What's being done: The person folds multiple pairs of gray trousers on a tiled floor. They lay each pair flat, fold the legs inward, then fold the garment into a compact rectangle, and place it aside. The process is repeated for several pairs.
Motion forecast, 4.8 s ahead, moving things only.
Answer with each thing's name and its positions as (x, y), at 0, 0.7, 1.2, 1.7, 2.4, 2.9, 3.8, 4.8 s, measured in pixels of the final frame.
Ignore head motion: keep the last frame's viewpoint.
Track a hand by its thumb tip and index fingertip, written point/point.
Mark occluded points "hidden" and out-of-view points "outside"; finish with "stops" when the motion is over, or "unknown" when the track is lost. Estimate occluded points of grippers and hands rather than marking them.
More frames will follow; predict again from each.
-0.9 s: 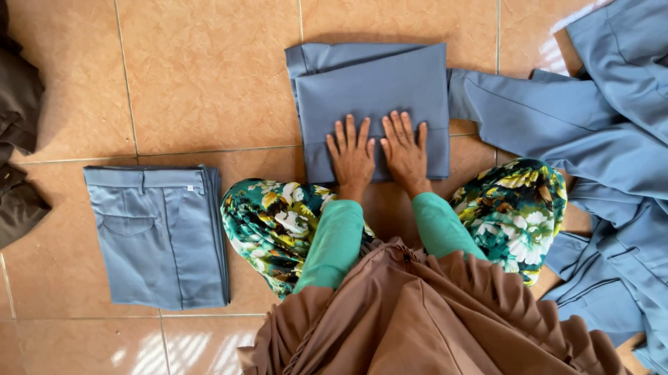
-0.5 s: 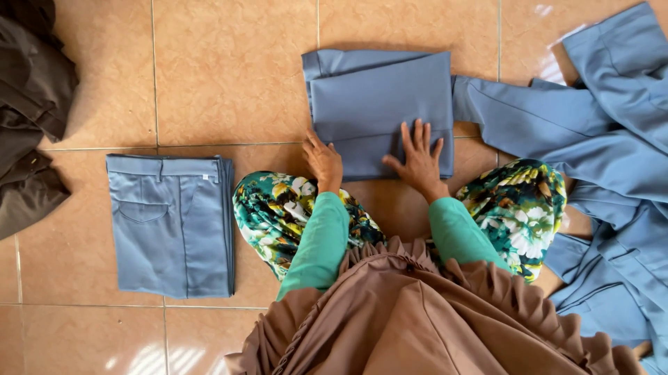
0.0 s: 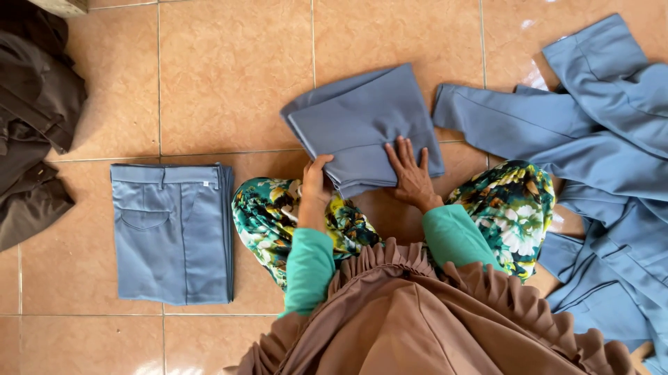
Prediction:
folded blue-gray trousers: (365, 129) (353, 111) (367, 116) (369, 122) (371, 121) (374, 124) (382, 123) (184, 220)
left hand: (334, 156)/(321, 156) (384, 123)/(384, 146) (322, 152)/(309, 159) (388, 154)/(385, 131) (375, 124)/(368, 103) (326, 122)/(312, 109) (342, 127)/(331, 132) (138, 230)/(127, 238)
right hand: (387, 188)/(386, 145) (402, 147)/(398, 146) (412, 153)/(415, 143) (390, 139)/(396, 119) (376, 116)/(383, 95) (415, 110)/(419, 92) (417, 112)/(432, 104) (215, 214)/(226, 199)

